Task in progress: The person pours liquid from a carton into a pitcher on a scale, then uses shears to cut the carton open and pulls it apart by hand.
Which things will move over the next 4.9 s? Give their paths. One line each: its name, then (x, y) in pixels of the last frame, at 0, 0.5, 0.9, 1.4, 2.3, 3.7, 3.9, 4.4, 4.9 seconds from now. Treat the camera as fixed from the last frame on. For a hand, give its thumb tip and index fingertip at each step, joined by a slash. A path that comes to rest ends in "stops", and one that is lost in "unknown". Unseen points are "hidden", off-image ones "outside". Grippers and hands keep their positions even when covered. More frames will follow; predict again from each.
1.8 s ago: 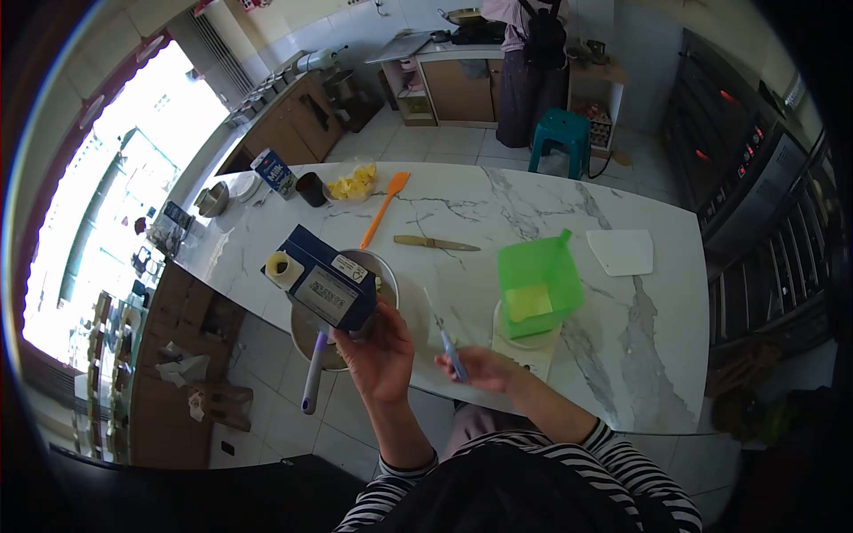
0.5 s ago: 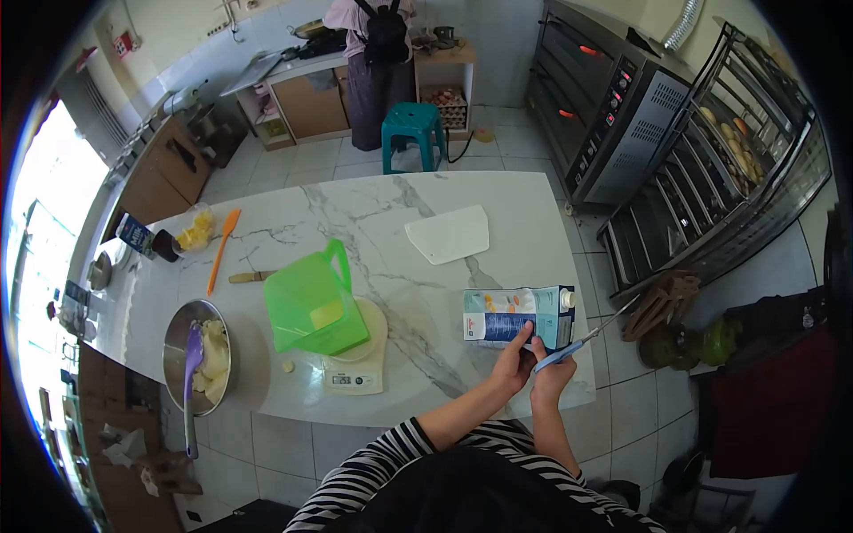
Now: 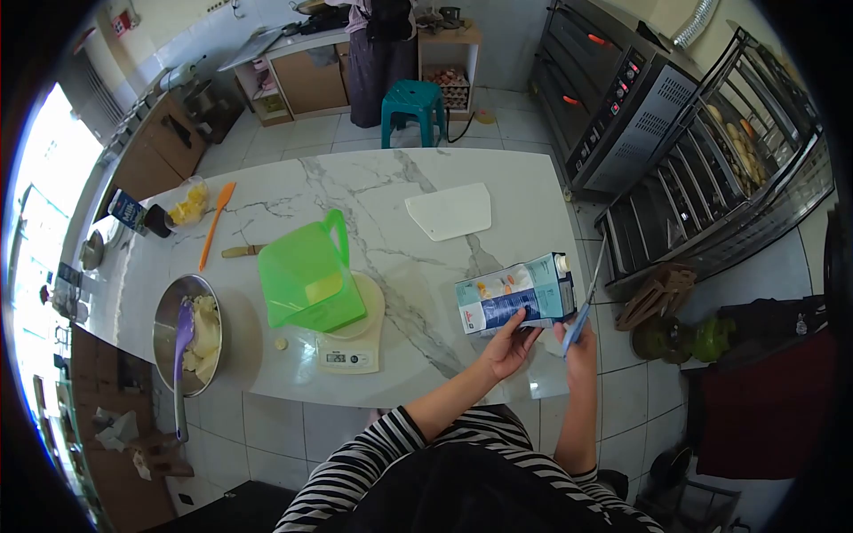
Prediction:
blue whipping cream carton: (516, 296) (505, 279) (496, 270) (485, 266) (495, 296) (486, 276) (496, 284) (493, 283) (494, 290)
shears with light blue handles: (586, 304) (539, 379) (519, 378) (548, 347) (547, 320) (524, 372) (518, 359) stops
left hand: (520, 307)/(532, 306) (501, 292)/(513, 295) (482, 282)/(505, 297) (464, 285)/(492, 300) (492, 307)/(518, 310) (490, 302)/(493, 302) (499, 311)/(502, 309) (499, 308)/(500, 307) (502, 315)/(502, 314)
right hand: (556, 327)/(562, 315) (531, 425)/(534, 424) (505, 433)/(525, 426) (515, 394)/(530, 387) (500, 321)/(512, 317) (526, 422)/(524, 410) (517, 403)/(513, 399) (505, 400)/(500, 393) (500, 395)/(506, 399)

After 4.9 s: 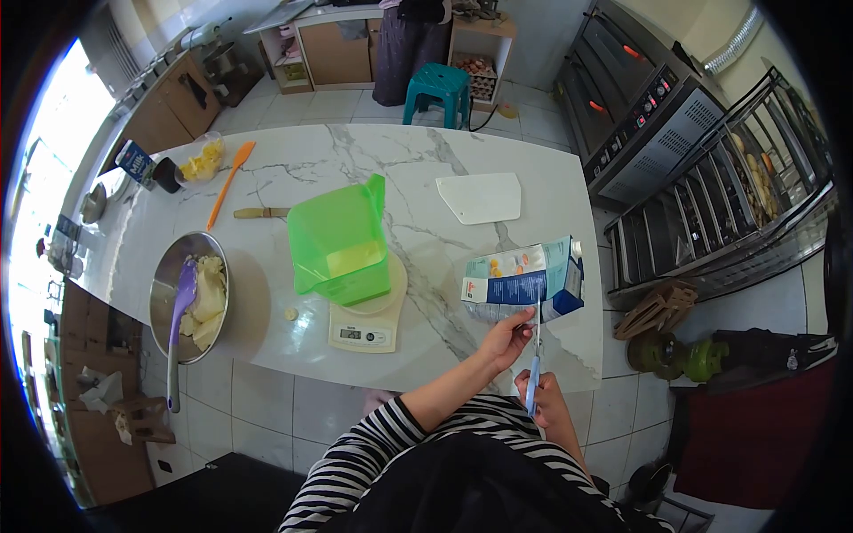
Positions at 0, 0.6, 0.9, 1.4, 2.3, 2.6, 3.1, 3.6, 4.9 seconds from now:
blue whipping cream carton: (524, 280) (528, 277) (531, 290) (533, 304) (529, 308) (527, 301) (526, 310) (526, 303) (505, 279)
shears with light blue handles: (537, 350) (542, 348) (546, 360) (541, 361) (538, 368) (548, 374) (543, 367) (543, 363) (557, 365)
left hand: (529, 307)/(528, 306) (530, 314)/(532, 319) (513, 337)/(502, 268) (509, 342)/(520, 283) (504, 353)/(505, 278) (505, 348)/(500, 274) (502, 354)/(510, 282) (505, 353)/(496, 276) (487, 327)/(473, 257)
right hand: (521, 387)/(524, 391) (522, 391)/(526, 389) (536, 401)/(540, 396) (530, 406)/(542, 403) (528, 418)/(545, 414) (538, 423)/(556, 419) (532, 410)/(549, 407) (541, 412)/(534, 402) (562, 413)/(568, 407)

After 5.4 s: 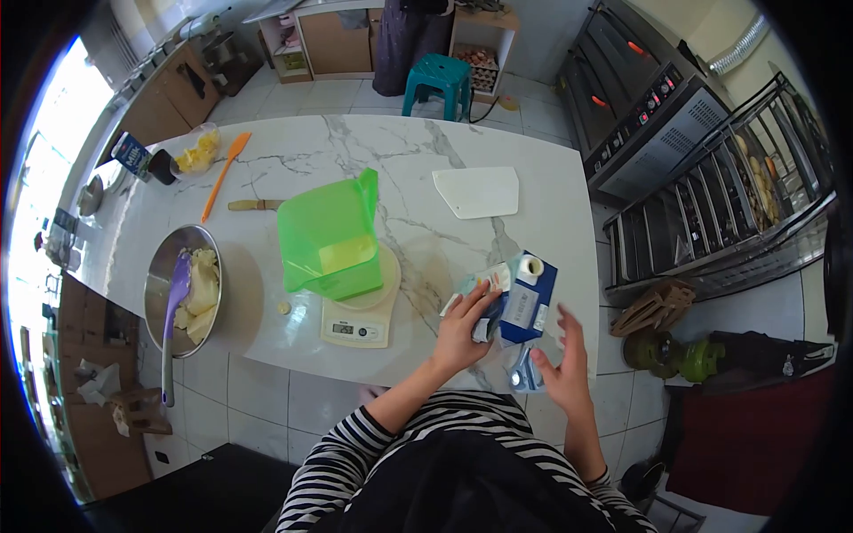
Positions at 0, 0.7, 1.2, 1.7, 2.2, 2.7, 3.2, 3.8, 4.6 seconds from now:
blue whipping cream carton: (509, 298) (519, 308) (516, 307) (506, 303) (494, 283) (492, 287) (494, 292) (508, 307) (495, 292)
shears with light blue handles: (521, 361) (521, 361) (521, 361) (521, 361) (527, 344) (541, 358) (550, 357) (547, 351) (542, 345)
left hand: (489, 333)/(497, 288) (486, 327)/(501, 311) (483, 308)/(492, 295) (478, 307)/(455, 255) (461, 296)/(440, 264) (458, 308)/(443, 278) (459, 315)/(444, 288) (466, 325)/(460, 305) (459, 317)/(447, 290)
right hand: (526, 354)/(558, 313) (550, 333)/(567, 280) (550, 327)/(554, 287) (565, 307)/(538, 314) (522, 380)/(540, 371) (548, 385)/(537, 390) (565, 381)/(554, 405) (552, 353)/(550, 380) (557, 356)/(546, 380)

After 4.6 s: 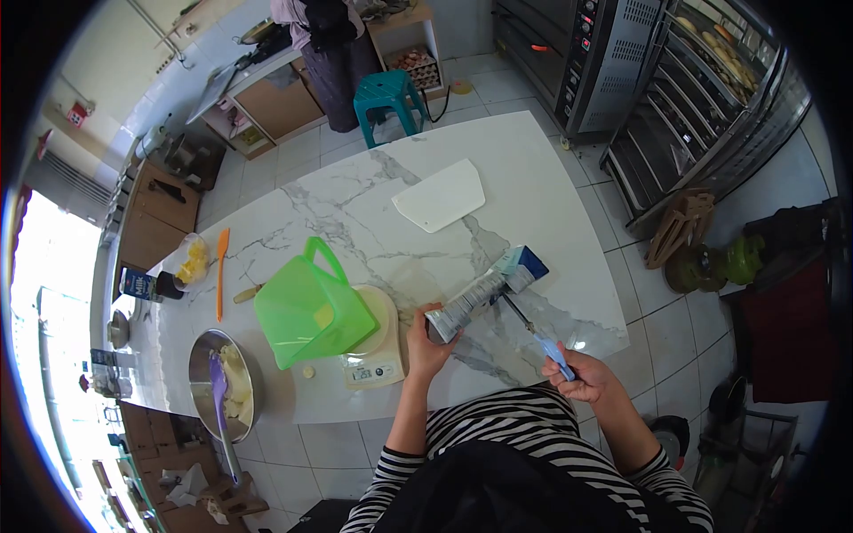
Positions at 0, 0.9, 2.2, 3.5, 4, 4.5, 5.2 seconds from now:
blue whipping cream carton: (485, 292) (483, 291) (480, 287) (467, 287) (466, 284) (460, 284) (459, 275)
left hand: (459, 329)/(437, 307) (460, 329)/(437, 309) (459, 331)/(434, 305) (457, 327)/(428, 299) (454, 328)/(422, 297) (445, 328)/(412, 293) (428, 310)/(414, 288)
right hand: (561, 337)/(558, 365) (558, 337)/(557, 375) (562, 349)/(561, 380) (548, 348)/(547, 360) (554, 343)/(556, 373) (548, 356)/(551, 373) (551, 383)/(546, 387)

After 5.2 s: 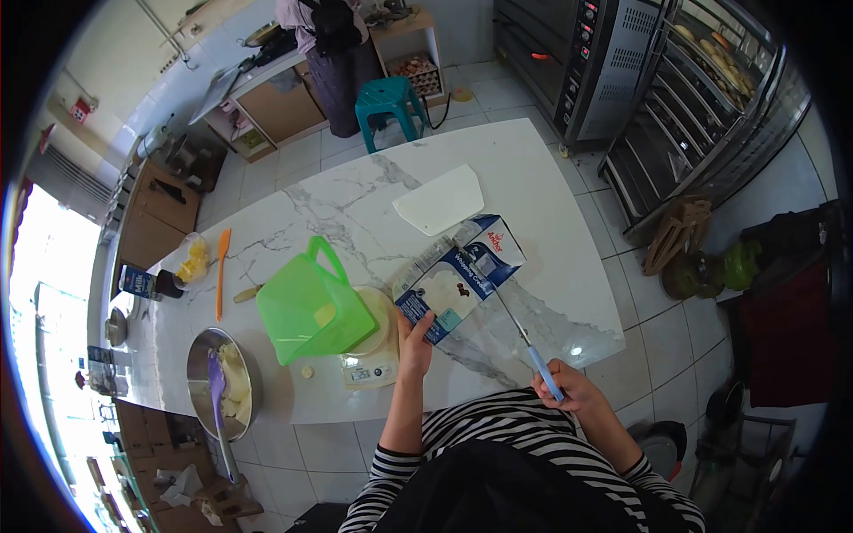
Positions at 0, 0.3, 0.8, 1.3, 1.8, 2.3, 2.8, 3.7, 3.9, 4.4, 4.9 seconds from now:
shears with light blue handles: (526, 340) (524, 346) (521, 346) (514, 354) (516, 347) (513, 349) (517, 352) (508, 352) (509, 351) (515, 347) (507, 347)
left hand: (427, 311)/(414, 289) (419, 300)/(427, 293) (441, 303)/(460, 291) (480, 299)/(456, 288) (480, 305)/(453, 293) (474, 305)/(455, 294) (473, 305)/(460, 296) (458, 297)/(448, 291) (453, 296)/(445, 291) (439, 295)/(447, 290) (445, 296)/(452, 291)
right hand: (548, 383)/(543, 387) (543, 393)/(537, 395) (539, 395)/(531, 398) (541, 396)/(532, 409) (550, 359)/(544, 394) (532, 369)/(538, 395) (547, 365)/(546, 400) (518, 396)/(503, 397) (519, 390)/(508, 395) (539, 379)/(529, 394) (537, 375)/(529, 392)

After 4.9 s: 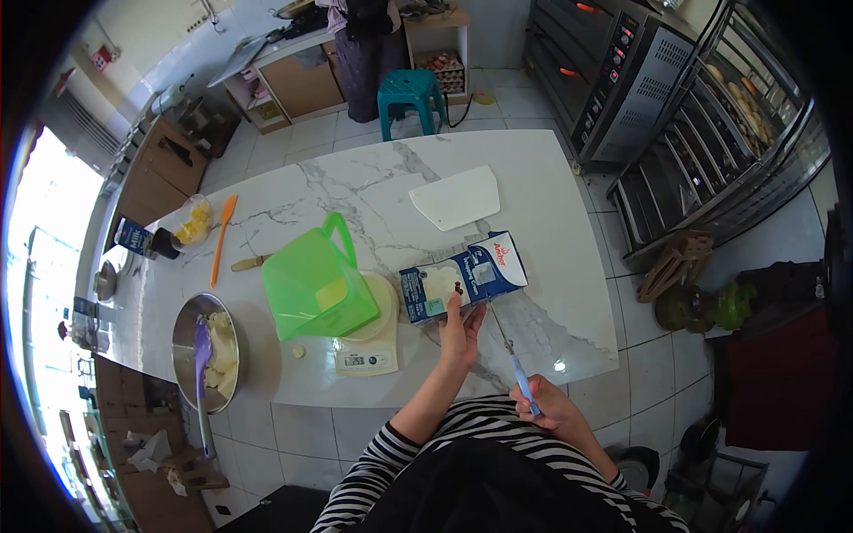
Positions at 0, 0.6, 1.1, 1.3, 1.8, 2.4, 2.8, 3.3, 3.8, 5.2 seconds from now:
blue whipping cream carton: (464, 277) (462, 279) (462, 276) (461, 277) (460, 281) (475, 286) (476, 288) (477, 290) (464, 281) (457, 285)
left hand: (453, 293)/(459, 288) (453, 293)/(457, 288) (460, 294)/(462, 289) (461, 295)/(457, 285) (462, 302)/(457, 291) (476, 311)/(470, 297) (474, 311)/(469, 296) (472, 313)/(470, 298) (459, 302)/(458, 292) (448, 293)/(454, 294)
right hand: (537, 382)/(525, 398) (537, 385)/(523, 401) (529, 394)/(514, 401) (504, 400)/(511, 401) (542, 368)/(535, 391) (540, 368)/(525, 389) (543, 356)/(536, 384) (531, 367)/(535, 387) (524, 373)/(515, 391) (516, 390)/(520, 397)

